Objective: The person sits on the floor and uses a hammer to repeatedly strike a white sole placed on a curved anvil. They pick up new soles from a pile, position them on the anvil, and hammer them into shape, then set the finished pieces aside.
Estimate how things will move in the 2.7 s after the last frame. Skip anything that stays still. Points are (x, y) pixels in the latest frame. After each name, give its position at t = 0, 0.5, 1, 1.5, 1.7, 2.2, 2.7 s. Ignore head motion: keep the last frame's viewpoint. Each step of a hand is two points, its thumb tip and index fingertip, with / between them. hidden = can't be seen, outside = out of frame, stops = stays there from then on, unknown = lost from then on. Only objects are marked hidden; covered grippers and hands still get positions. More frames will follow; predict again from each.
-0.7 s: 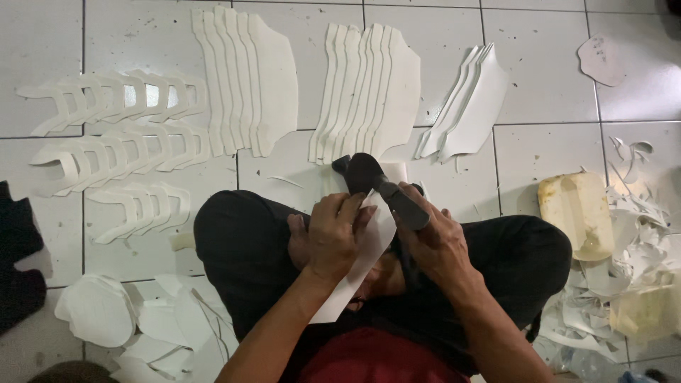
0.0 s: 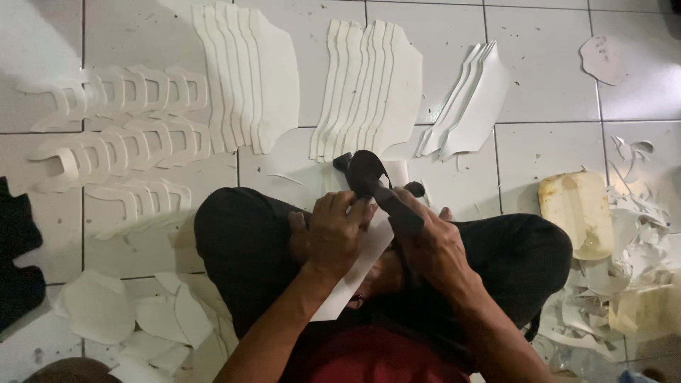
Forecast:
dark metal hammer: (401, 211) (406, 208) (409, 216) (403, 215) (402, 215) (402, 220) (385, 218)
left hand: (373, 205)/(367, 203) (370, 209)/(365, 204) (368, 208)/(363, 208) (368, 205)/(363, 206) (369, 208)/(364, 208) (371, 208)/(362, 208) (365, 207)/(349, 213)
right hand: (389, 220)/(396, 188) (391, 218)/(399, 183) (401, 215)/(408, 186) (392, 216)/(406, 184) (383, 227)/(393, 193) (389, 229)/(397, 194) (384, 239)/(384, 202)

